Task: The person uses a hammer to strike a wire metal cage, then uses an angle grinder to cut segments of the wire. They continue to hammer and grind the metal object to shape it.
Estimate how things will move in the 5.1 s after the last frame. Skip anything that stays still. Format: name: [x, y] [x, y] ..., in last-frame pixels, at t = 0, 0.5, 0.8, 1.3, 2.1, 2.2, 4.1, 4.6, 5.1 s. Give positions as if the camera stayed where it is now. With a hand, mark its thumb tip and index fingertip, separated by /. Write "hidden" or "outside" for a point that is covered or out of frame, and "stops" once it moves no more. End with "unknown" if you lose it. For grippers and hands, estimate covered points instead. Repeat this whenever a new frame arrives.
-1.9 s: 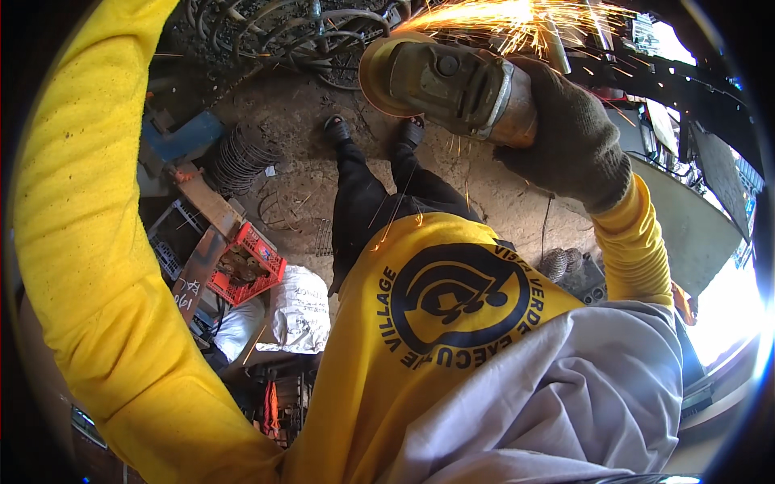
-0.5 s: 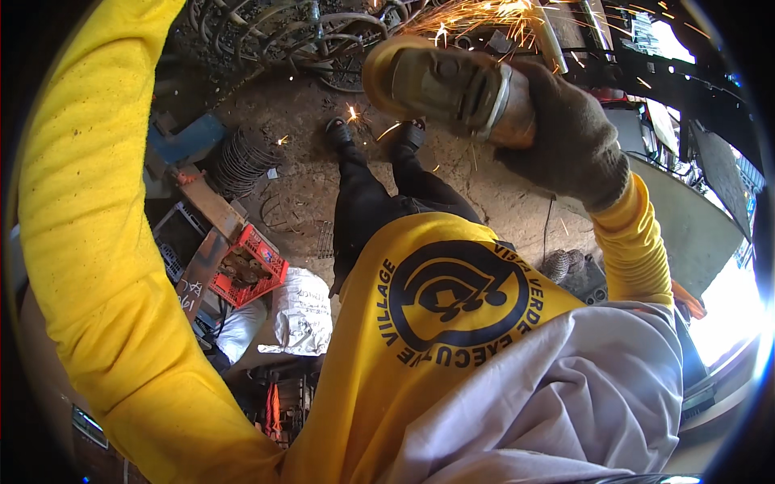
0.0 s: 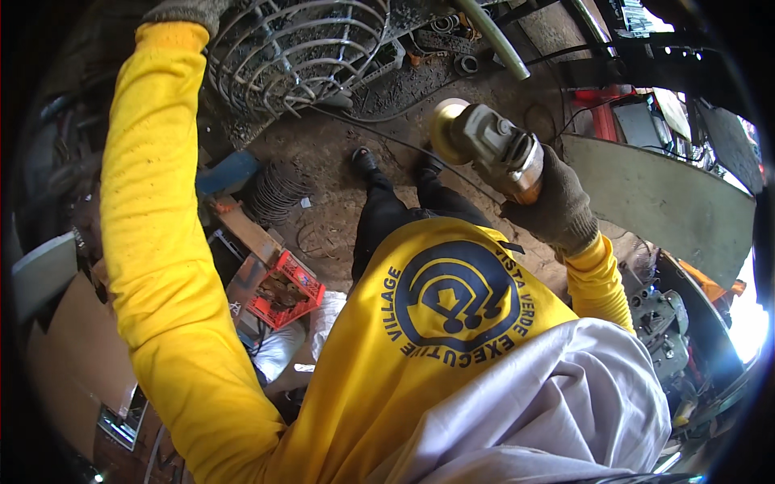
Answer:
orange angle grinder: [518, 172] [576, 151] [579, 82] [568, 68] [527, 4] [531, 5] outside outside outside
curved wire cage: [300, 51] [288, 17] [288, 17] [288, 17] [288, 17] [288, 17] [214, 96] [256, 127] [367, 202]
left hand: outside [310, 214]/[310, 209] [521, 201]/[500, 157] [532, 168]/[513, 115] [542, 141]/[513, 113] [551, 145]/[522, 113] [137, 171]/[126, 152] [156, 232]/[162, 154] [236, 247]/[172, 230]
right hand: [507, 205]/[522, 146] [562, 177]/[569, 132] [583, 85]/[581, 56] [578, 52]/[574, 30] [501, 8]/[520, 1] [506, 3]/outside outside [552, 168]/[510, 25] [608, 180]/[516, 50]

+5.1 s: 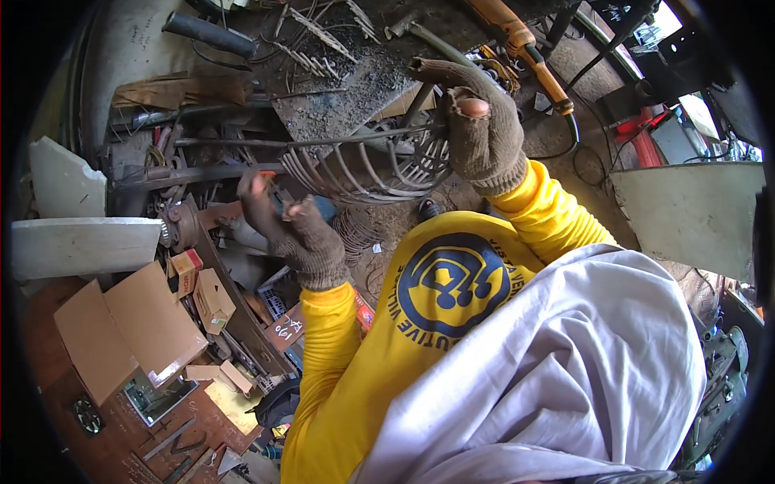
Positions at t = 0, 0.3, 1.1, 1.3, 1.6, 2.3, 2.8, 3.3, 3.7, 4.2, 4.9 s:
curved wire cage: [369, 163] [383, 194] [358, 189] [358, 190] [372, 170] [429, 157] [426, 147] [420, 158] [417, 166] [412, 155] [412, 161]
metal-handled hammer: [442, 47] [442, 47] [436, 26] [452, 48] [453, 168] [539, 183] [567, 161] [499, 183] [471, 167] [489, 173] [522, 161]
left hand: [299, 206]/[261, 194] [344, 190]/[318, 196] [287, 194]/[291, 202] [295, 190]/[296, 198] [323, 172]/[310, 182] [404, 141]/[375, 152] [376, 146]/[357, 161] [380, 163]/[363, 169] [377, 152]/[360, 163] [360, 152]/[343, 166] [329, 167]/[326, 176]
right hand: [464, 101]/[427, 68] [430, 112]/[386, 85] [433, 39]/[439, 25] [433, 53]/[441, 47] [428, 199]/[428, 160] [518, 206]/[515, 176] [558, 189]/[536, 140] [493, 209]/[491, 183] [480, 197]/[473, 155] [477, 219]/[473, 183] [519, 185]/[504, 158]

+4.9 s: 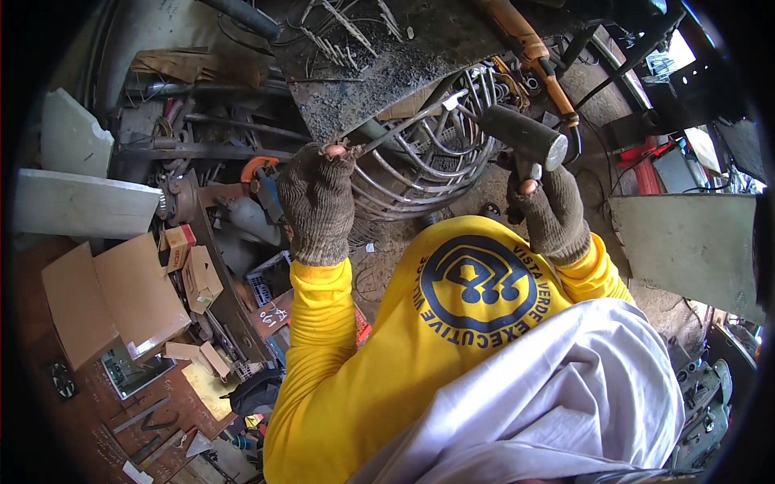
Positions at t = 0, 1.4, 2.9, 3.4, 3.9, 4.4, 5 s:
curved wire cage: [421, 151] [431, 137] [422, 141] [402, 145] [437, 144] [460, 141] [469, 139]
metal-handled hammer: [527, 163] [537, 164] [537, 158] [544, 155] [540, 136] [532, 133] [544, 139]
left hand: [343, 141]/[337, 153] [404, 142]/[367, 154] [384, 151]/[353, 168] [353, 150]/[340, 165] [342, 147]/[339, 152] [383, 147]/[364, 126] [390, 149]/[385, 136]
right hand: [523, 181]/[510, 156] [528, 181]/[508, 144] [524, 181]/[513, 142] [535, 166]/[519, 143] [538, 121]/[521, 115] [534, 109]/[514, 107] [535, 112]/[515, 108]

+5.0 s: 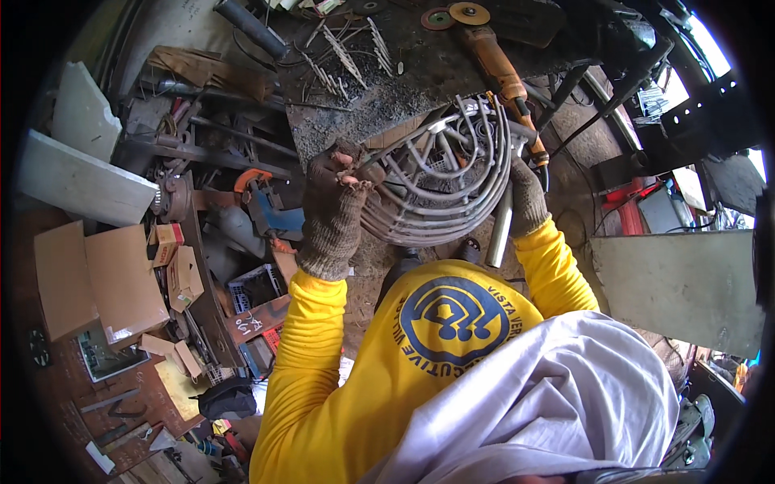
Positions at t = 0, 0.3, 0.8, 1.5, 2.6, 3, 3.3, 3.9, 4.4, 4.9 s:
curved wire cage: [436, 173] [430, 174] [402, 165] [349, 124] [345, 133] [366, 71] [372, 67] [357, 82] [336, 99] [327, 108]
metal-handled hammer: [513, 175] [522, 167] [496, 155] [443, 116] [436, 77] stops
left hand: [355, 177]/[358, 164] [333, 195]/[341, 186] [307, 159]/[324, 173] [288, 156]/[278, 134] [252, 131]/[271, 119] [273, 131]/[297, 105] [299, 104]/[319, 89] [275, 118]/[299, 96] [268, 130]/[290, 106] [257, 120]/[281, 100]
right hand: [507, 150]/[488, 146] [516, 146]/[507, 132] [488, 136]/[479, 136] [422, 90]/[420, 86] [453, 58]/[421, 68] [450, 81]/[405, 85] [429, 47]/[409, 43] [421, 46]/[402, 43] [407, 66]/[391, 65] [400, 82]/[386, 87]

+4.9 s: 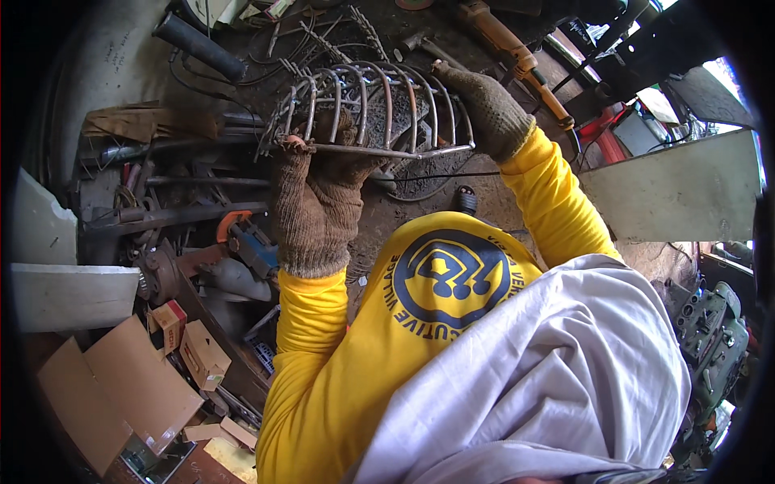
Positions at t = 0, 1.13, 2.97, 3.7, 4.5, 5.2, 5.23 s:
curved wire cage: [369, 111] [370, 79] [558, 184] [578, 197] [526, 196] [472, 182] [473, 184]
metal-handled hammer: [438, 53] hidden [615, 178] [639, 178] [596, 180] [538, 214] [546, 212]
left hand: [286, 145]/[308, 112] [316, 147]/[303, 112] [470, 148]/[460, 119] [662, 337]/[662, 300] [525, 212]/[500, 198] [431, 183]/[430, 186] [424, 180]/[425, 185]
right hand: [440, 70]/[421, 77] [455, 81]/[444, 81] [606, 180]/[606, 169] [621, 189]/[619, 184] [568, 197]/[578, 184] [517, 234]/[524, 209] [522, 229]/[529, 205]

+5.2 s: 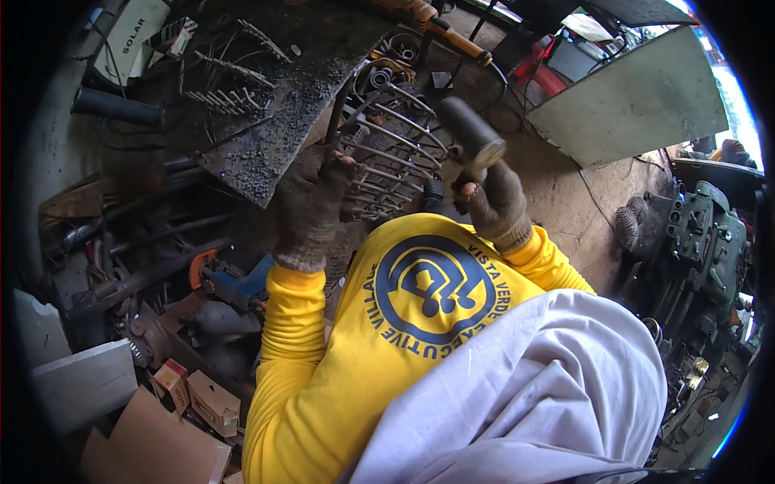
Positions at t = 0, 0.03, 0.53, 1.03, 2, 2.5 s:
curved wire cage: [390, 145] [392, 146] [389, 155] [405, 140] [440, 134] [446, 127]
metal-handled hammer: [475, 157] [482, 152] [516, 131] [525, 136] [502, 178] [537, 198]
left hand: [345, 159]/[349, 164] [338, 158]/[343, 164] [292, 156]/[315, 148] [327, 150]/[347, 146] [408, 126]/[397, 131] [418, 112]/[398, 117]
right hand: [457, 185]/[459, 157] [461, 178]/[463, 152] [515, 119]/[498, 114] [531, 119]/[504, 116] [494, 189]/[496, 166] [488, 192]/[493, 186]

